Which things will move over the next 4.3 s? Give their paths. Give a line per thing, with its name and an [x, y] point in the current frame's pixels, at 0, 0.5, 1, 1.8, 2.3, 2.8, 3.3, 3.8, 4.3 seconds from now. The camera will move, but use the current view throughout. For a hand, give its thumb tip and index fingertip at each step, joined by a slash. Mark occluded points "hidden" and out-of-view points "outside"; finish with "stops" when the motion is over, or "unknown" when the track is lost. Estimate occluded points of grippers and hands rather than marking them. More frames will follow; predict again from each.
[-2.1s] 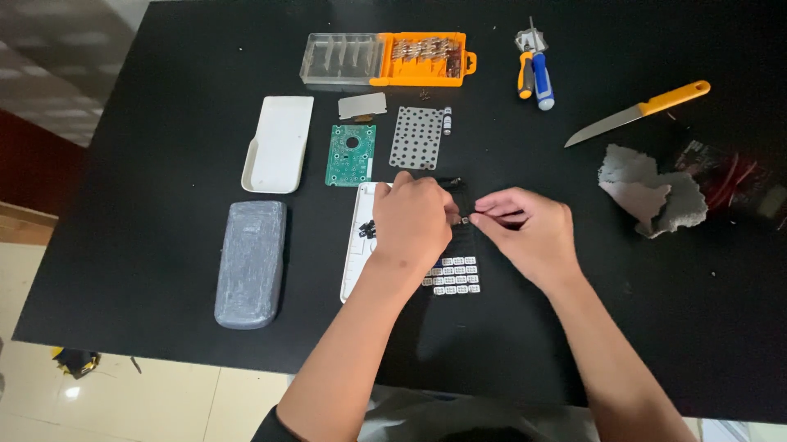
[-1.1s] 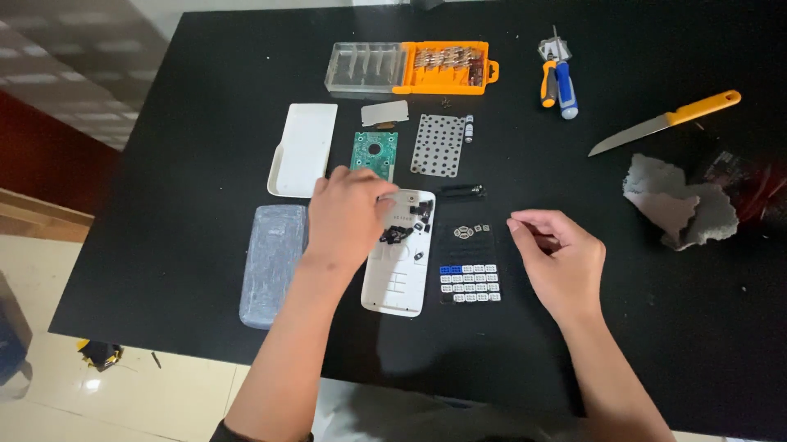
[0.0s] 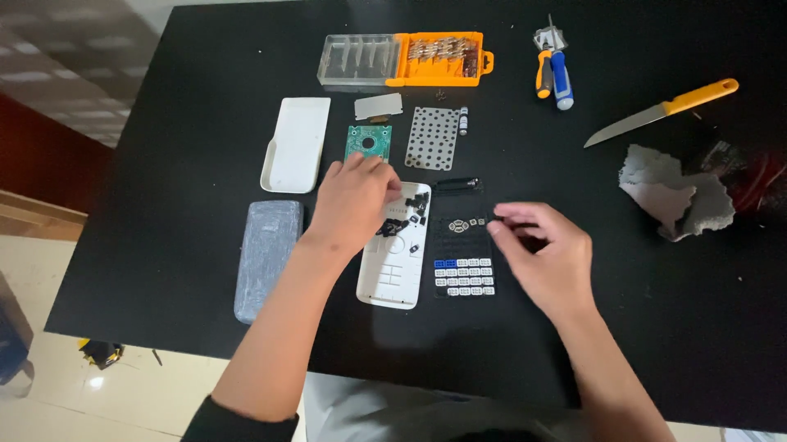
black calculator front shell with keys: [462, 237] [456, 239] [494, 295] [488, 307] [488, 307] [491, 300] stops
small grey calculator key: [481, 221] [497, 248] [514, 276] [506, 282] [504, 281] [514, 280] stops
left hand: [395, 195]/[391, 193] [407, 224]/[413, 226] [470, 287]/[478, 265] [463, 299]/[471, 273] [424, 268]/[432, 252] [404, 232]/[410, 216] [413, 223]/[410, 216] [413, 217]/[408, 216] [417, 243]/[413, 236]
right hand: [492, 225]/[495, 206] [426, 281]/[474, 220] [467, 346]/[523, 285] [469, 351]/[518, 306] [468, 352]/[515, 305] [461, 332]/[509, 300] [460, 327]/[505, 293] [461, 329]/[509, 295] [469, 339]/[526, 297]

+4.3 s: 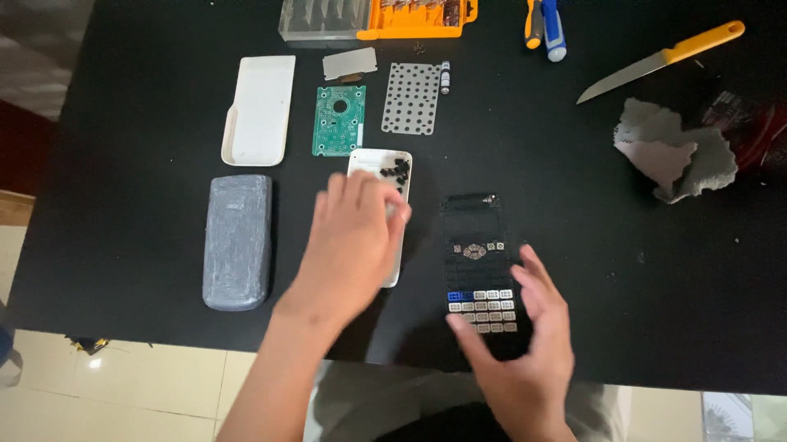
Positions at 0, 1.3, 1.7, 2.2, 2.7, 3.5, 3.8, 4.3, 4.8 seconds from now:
small grey calculator key: hidden [477, 308] [446, 247] stops
small black calculator key: hidden hidden hidden hidden hidden hidden hidden [390, 195] [407, 222]
left hand: [399, 216]/[394, 209] [464, 317]/[473, 303] [436, 249]/[445, 248] [440, 252]/[446, 249] [436, 254]/[440, 244] [458, 279]/[446, 249] [428, 251]/[428, 228] [381, 205]/[387, 197] [406, 225]/[407, 222]
right hand: [456, 317]/[515, 271] [500, 376]/[490, 312] [576, 306]/[594, 271] [567, 307]/[579, 281] [566, 307]/[574, 287] [464, 332]/[516, 273] [448, 328]/[506, 268] stops

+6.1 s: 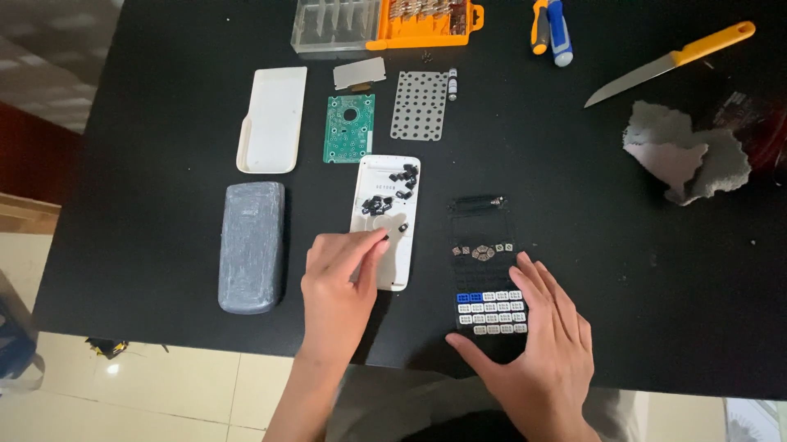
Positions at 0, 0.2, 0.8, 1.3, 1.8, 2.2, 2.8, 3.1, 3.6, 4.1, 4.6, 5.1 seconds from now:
small black calculator key: [386, 237] [387, 239] [395, 218] [395, 218] [395, 218] [395, 218] [395, 218] [395, 218] [395, 218] [395, 218] [395, 218] hidden
small black calculator key: hidden hidden hidden [369, 212] [363, 216] [362, 230] [376, 262] [364, 234] hidden hidden hidden hidden
small black calculator key: hidden hidden hidden hidden hidden hidden hidden hidden hidden hidden [374, 207] [412, 259]
left hand: [381, 246]/[385, 233] [377, 246]/[385, 235] [373, 222]/[359, 201] [369, 224]/[370, 199] [363, 222]/[359, 210] [359, 237]/[362, 228] [377, 265]/[374, 260] [369, 241]/[360, 235] [375, 218]/[372, 198] [375, 221]/[372, 218] [364, 213]/[367, 204] [414, 266]/[399, 251]
right hand: [454, 335]/[515, 269] [454, 333]/[514, 271] [456, 332]/[514, 271] [455, 333]/[511, 273] [455, 333]/[510, 273] [456, 330]/[509, 273] [452, 331]/[507, 274] [453, 328]/[505, 276] [454, 330]/[504, 274] [454, 328]/[504, 274] [455, 328]/[505, 274] [481, 317]/[517, 266]

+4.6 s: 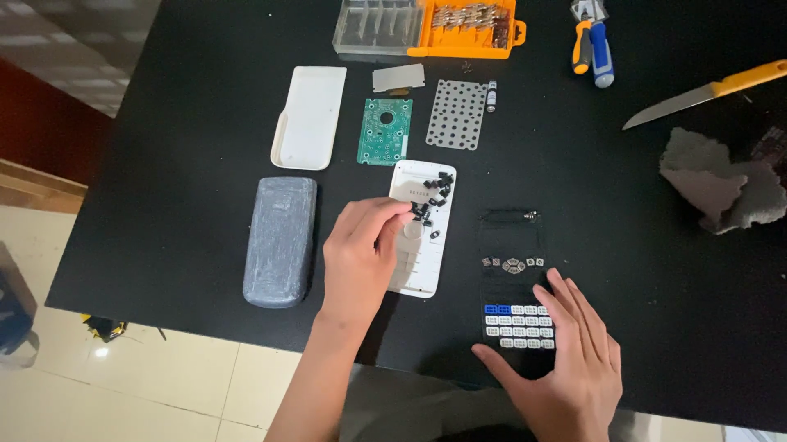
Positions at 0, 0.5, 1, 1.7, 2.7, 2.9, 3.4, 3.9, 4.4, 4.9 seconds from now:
small black calculator key: [412, 211] [451, 266] [516, 308] [556, 280] [574, 317] [576, 321] [557, 283] [535, 275] hidden hidden
left hand: [401, 216]/[406, 207] [452, 273]/[439, 257] [506, 327]/[511, 306] [470, 312]/[470, 303] [469, 316]/[473, 310] [470, 315]/[471, 311] [470, 315]/[471, 311] [466, 316]/[472, 311] [462, 315]/[474, 313] [474, 321]/[461, 305]
right hand: [481, 339]/[539, 288] [515, 330]/[557, 282] [521, 323]/[520, 306] [561, 296]/[567, 271] [580, 327]/[572, 306] [578, 335]/[578, 315] [563, 298]/[561, 283] [540, 293]/[531, 266] [545, 287]/[534, 266] [508, 318]/[504, 299]

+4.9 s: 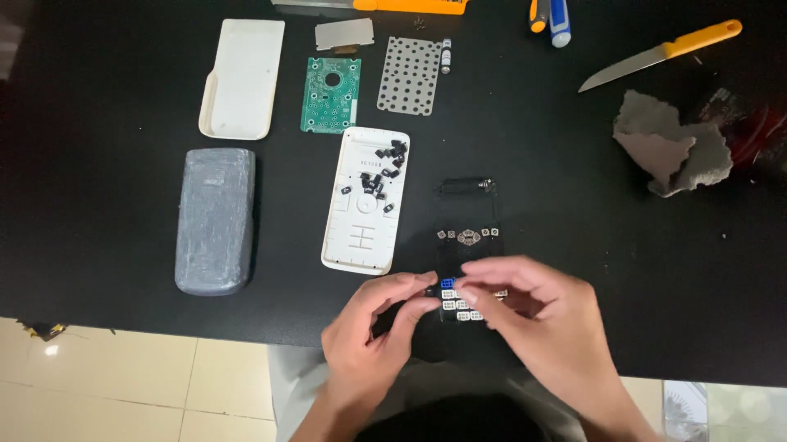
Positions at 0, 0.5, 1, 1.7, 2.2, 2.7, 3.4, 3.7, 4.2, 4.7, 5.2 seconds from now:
small black calculator key: [430, 292] [466, 314] [478, 314] [477, 320] [482, 297] [467, 270] [466, 260] hidden hidden hidden hidden
left hand: [427, 297]/[413, 282] [462, 314]/[459, 306] [480, 316]/[470, 310] [474, 318]/[450, 289] [464, 328]/[441, 273] [385, 307]/[381, 302] [388, 307]/[384, 300] [373, 281]/[371, 279] [369, 198]/[380, 167] [369, 197]/[381, 167] [366, 185]/[411, 158]
right hand: [463, 293]/[460, 272] [470, 317]/[465, 286] [487, 314]/[479, 294] [481, 328]/[479, 312] [494, 300]/[484, 292] [475, 274]/[467, 264] [469, 269]/[473, 262] [508, 251]/[510, 246] [536, 245]/[532, 237] stops

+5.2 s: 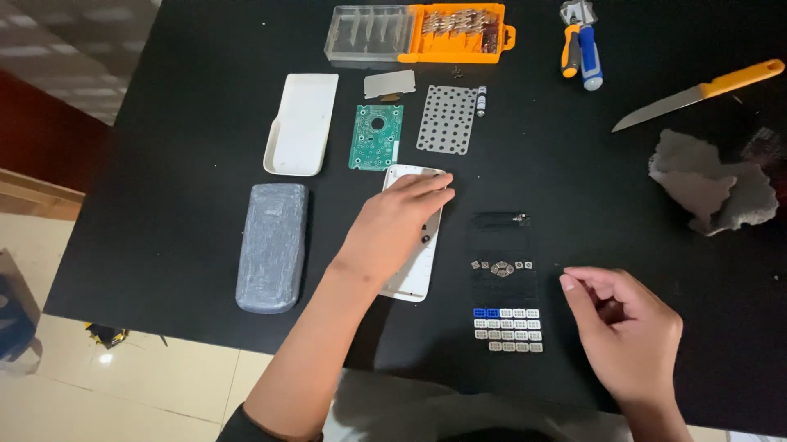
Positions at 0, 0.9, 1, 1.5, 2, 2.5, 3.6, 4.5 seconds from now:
small black calculator key: hidden hidden hidden [392, 196] [391, 218] [398, 224] hidden [542, 342]
left hand: [409, 217]/[451, 193] [405, 195]/[409, 180] [405, 196]/[406, 180] [388, 196]/[384, 171] [385, 218]/[387, 189] [394, 233]/[384, 204] [403, 248]/[401, 225] [532, 333]/[538, 333]
right hand: [570, 281]/[566, 275] [570, 280]/[566, 274] [569, 281]/[567, 274] [573, 280]/[569, 276] [572, 280]/[568, 276] [570, 280]/[568, 276] [570, 280]/[567, 276] [549, 351]/[541, 324]

